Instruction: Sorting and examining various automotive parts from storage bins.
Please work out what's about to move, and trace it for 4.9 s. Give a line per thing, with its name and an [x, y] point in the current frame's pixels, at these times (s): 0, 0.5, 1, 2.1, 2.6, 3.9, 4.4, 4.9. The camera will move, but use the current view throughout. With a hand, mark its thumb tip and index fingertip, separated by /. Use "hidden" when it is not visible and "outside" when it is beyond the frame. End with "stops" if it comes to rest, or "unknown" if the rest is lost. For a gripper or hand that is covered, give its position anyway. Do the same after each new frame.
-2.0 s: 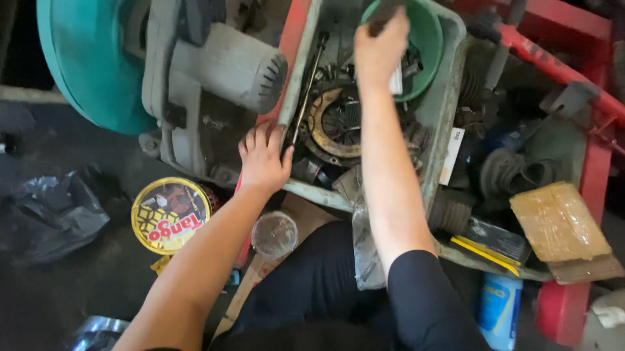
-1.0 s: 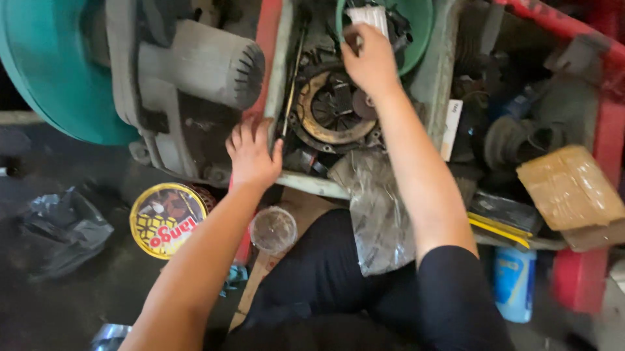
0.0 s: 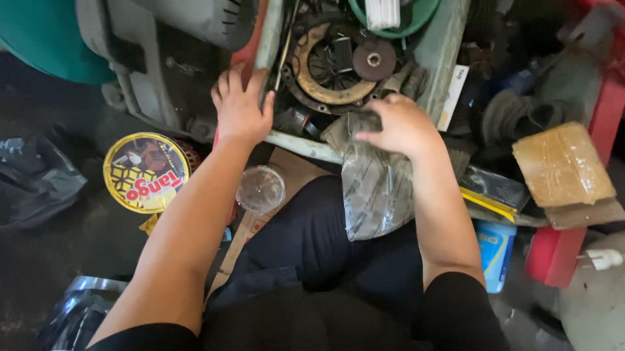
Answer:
clear plastic bag: [374, 180] [373, 182] [422, 185] outside outside hidden hidden hidden
right hand: [359, 133]/[371, 103] [394, 179]/[423, 169] [456, 152]/[473, 140] outside outside [357, 54]/[353, 41] [287, 97]/[288, 68] [326, 78]/[325, 54]

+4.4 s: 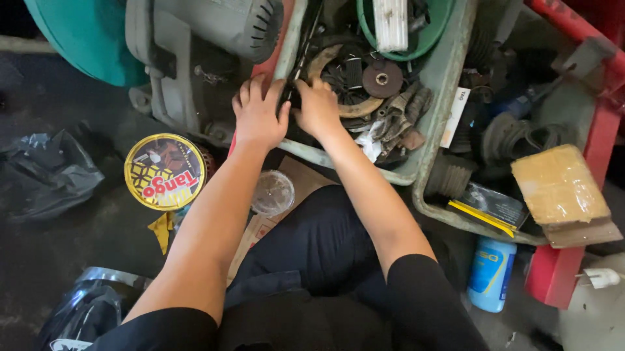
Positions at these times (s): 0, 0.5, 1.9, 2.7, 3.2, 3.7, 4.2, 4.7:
plastic cup with orange rim: [304, 131] [304, 131] [304, 131] [304, 131] [304, 131] [314, 124] [345, 151] [319, 194]
right hand: [295, 110]/[297, 84] [333, 94]/[332, 73] outside [351, 58]/[349, 51] [321, 130]/[319, 127] [331, 127]/[329, 117] [365, 147]/[374, 144] [336, 189]/[346, 188]

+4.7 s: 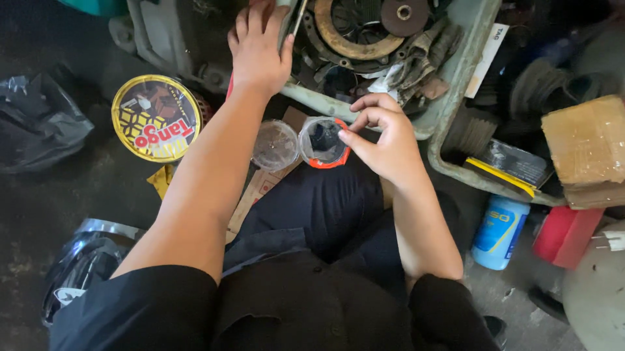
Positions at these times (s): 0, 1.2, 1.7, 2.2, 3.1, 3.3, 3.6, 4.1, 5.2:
plastic cup with orange rim: [324, 142] [298, 127] [286, 124] [303, 117] [309, 117] [302, 118] [288, 111] [277, 108] [277, 108]
right hand: [343, 137]/[355, 135] [315, 123]/[325, 122] [297, 113]/[302, 111] [298, 159]/[304, 146] [325, 145]/[324, 131] [318, 143]/[320, 133] [304, 133]/[301, 120] [306, 140]/[300, 126] [328, 61]/[326, 49]

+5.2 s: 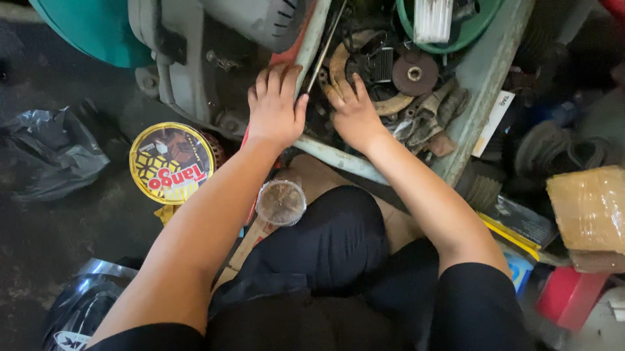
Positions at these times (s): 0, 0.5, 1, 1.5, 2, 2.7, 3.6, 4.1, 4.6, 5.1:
thin bent wire loop: hidden [370, 109] [399, 94] outside hidden hidden hidden hidden hidden hidden
dirty grey work glove: [435, 114] [435, 114] [435, 114] [435, 114] [435, 114] [435, 114] [434, 112] [442, 106] [513, 162] [448, 196]
right hand: [337, 119]/[335, 107] [389, 117]/[394, 114] [417, 114]/[420, 112] outside [390, 62]/[391, 39] [397, 68]/[424, 50] [447, 105]/[463, 79] [431, 133]/[433, 116] [550, 135]/[547, 127] [439, 190]/[443, 169]

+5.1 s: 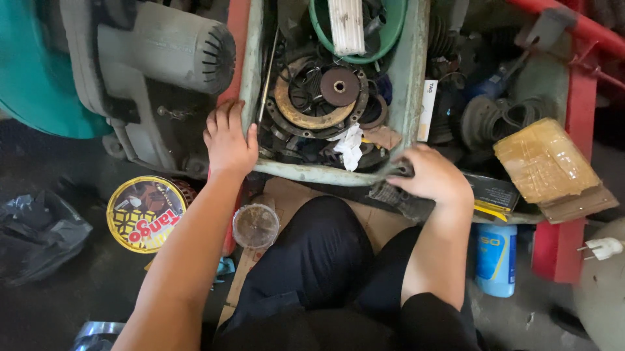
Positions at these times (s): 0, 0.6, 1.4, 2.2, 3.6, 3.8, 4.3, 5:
dirty grey work glove: [400, 187] [406, 198] [406, 198] [406, 198] [406, 198] [406, 198] [397, 179] [515, 158]
small dark blue scrap: [384, 88] [384, 88] hidden [356, 96] [204, 242] [209, 246] stops
left hand: [254, 129]/[238, 102] [254, 127]/[239, 100] [252, 127]/[237, 102] [251, 130]/[235, 103] [189, 257]/[186, 241] [190, 251]/[184, 238] [238, 132]/[228, 110] [240, 137]/[233, 111]
right hand: [396, 185]/[396, 165] [388, 156]/[391, 143] [388, 101]/[388, 90] [388, 119]/[373, 104] [212, 260]/[199, 251] [225, 269]/[211, 257] [407, 179]/[419, 154] [513, 167]/[543, 173]

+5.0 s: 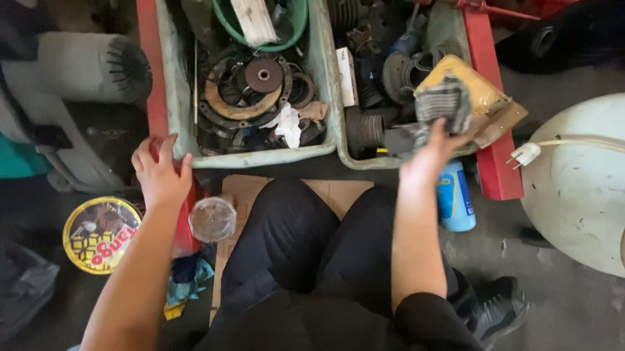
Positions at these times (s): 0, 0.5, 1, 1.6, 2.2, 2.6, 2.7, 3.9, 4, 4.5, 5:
dirty grey work glove: [439, 112] [373, 118] [385, 110] [376, 107] [416, 60] [423, 60] [422, 60] [321, 126] [306, 137] [288, 181] [330, 183]
grey flanged rubber boot: [410, 74] [410, 74] [410, 74] [410, 74] [437, 52] [435, 53] [434, 54] [308, 111] [294, 128] [264, 169] [276, 169]
left hand: [189, 158]/[175, 136] [188, 158]/[172, 135] [188, 158]/[172, 134] [190, 156]/[174, 134] [188, 153]/[175, 130] [192, 152]/[178, 131] [192, 153]/[178, 131] [182, 150]/[161, 129] [187, 152]/[163, 127] [243, 182]/[218, 148] [269, 188]/[232, 146]
right hand: [439, 120]/[470, 119] [367, 127]/[387, 115] [380, 119]/[394, 119] [373, 120]/[388, 112] [410, 72]/[432, 61] [405, 72]/[425, 65] [403, 75]/[424, 62] [311, 136]/[331, 126] [298, 148]/[317, 138] [284, 183]/[294, 168] [339, 184]/[336, 170]

